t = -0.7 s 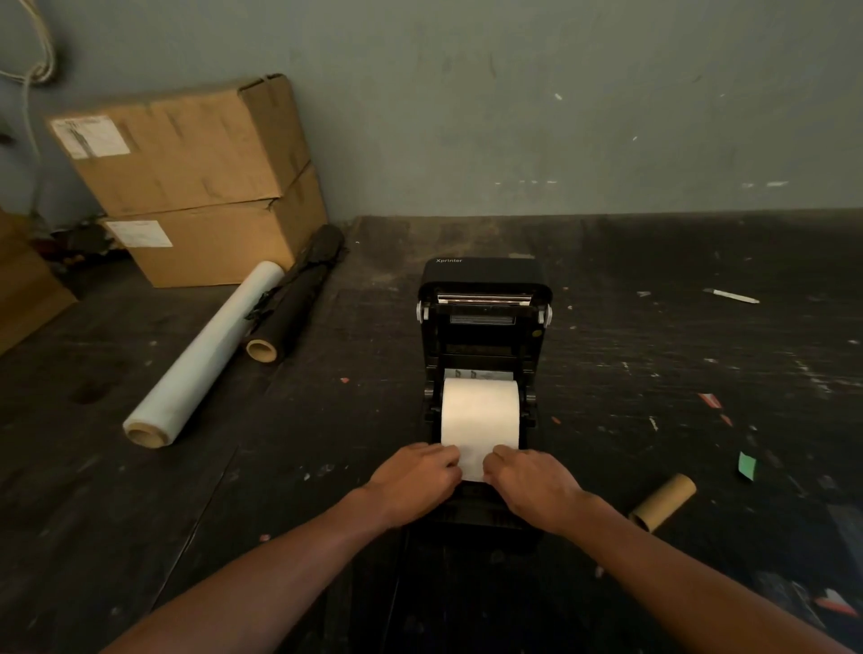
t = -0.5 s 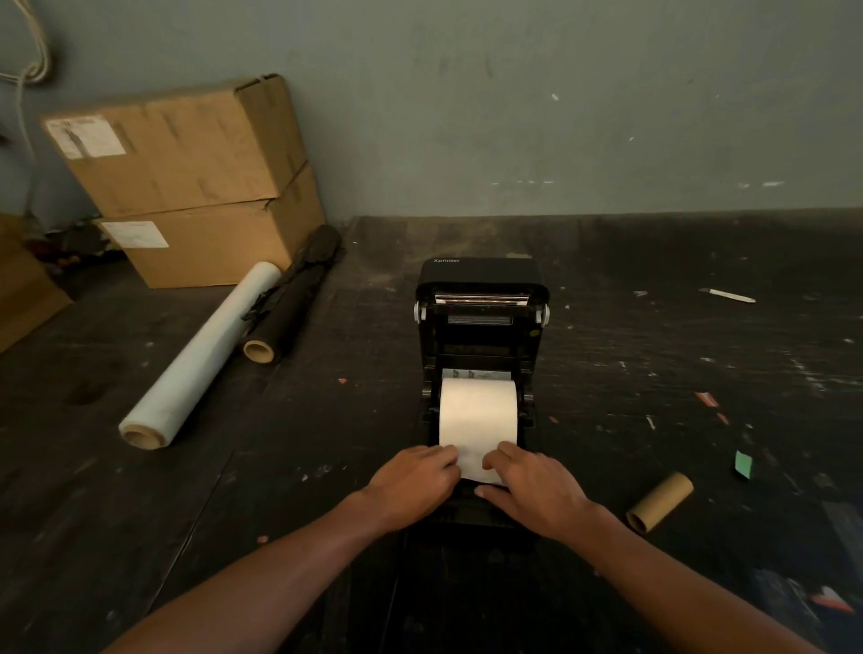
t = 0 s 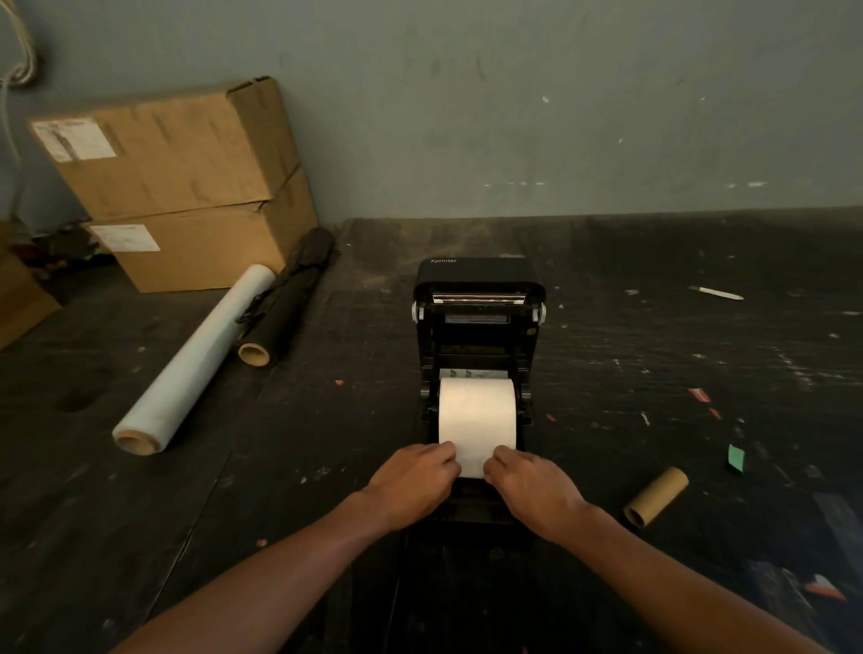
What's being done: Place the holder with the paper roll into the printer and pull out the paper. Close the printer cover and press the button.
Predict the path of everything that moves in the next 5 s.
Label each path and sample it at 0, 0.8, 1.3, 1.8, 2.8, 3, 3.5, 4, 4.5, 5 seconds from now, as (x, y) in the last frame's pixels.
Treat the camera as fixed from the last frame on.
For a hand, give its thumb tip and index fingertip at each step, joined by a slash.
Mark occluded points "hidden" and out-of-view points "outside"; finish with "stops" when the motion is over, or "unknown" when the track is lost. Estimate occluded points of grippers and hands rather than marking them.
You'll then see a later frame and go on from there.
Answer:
white label paper roll: (476, 419) (473, 427) (472, 440) (471, 453) (472, 467) (471, 468) (473, 472) (472, 475) (466, 549) (466, 549)
left hand: (452, 472)/(447, 473) (443, 478)/(441, 482) (442, 509)/(445, 510) (441, 533)/(440, 535) (436, 563)/(437, 567) (436, 568)/(434, 572) (434, 570)/(433, 578) (440, 585)/(437, 581) (428, 269)/(404, 258) (438, 270)/(426, 290)
right hand: (493, 482)/(483, 470) (495, 487)/(488, 481) (497, 515)/(488, 510) (497, 539)/(488, 535) (491, 568)/(487, 570) (490, 571)/(486, 574) (494, 575)/(491, 580) (497, 582)/(494, 585) (528, 298)/(543, 272) (510, 307)/(542, 276)

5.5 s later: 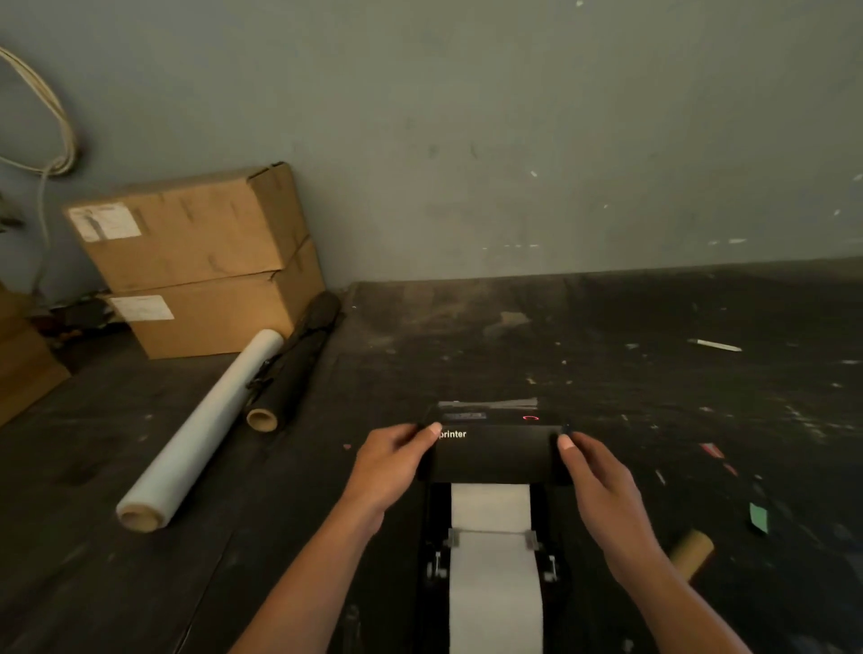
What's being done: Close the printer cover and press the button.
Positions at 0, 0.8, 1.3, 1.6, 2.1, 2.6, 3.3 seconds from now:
black label printer's hinged cover: (494, 442) (492, 486) stops
left hand: (440, 424)/(449, 438) (446, 543)/(428, 492) (476, 509)/(429, 450) (475, 518)/(429, 453) stops
right hand: (560, 441)/(565, 424) (557, 550)/(577, 508) (530, 499)/(558, 460) (533, 507)/(558, 466) (545, 507)/(560, 470) stops

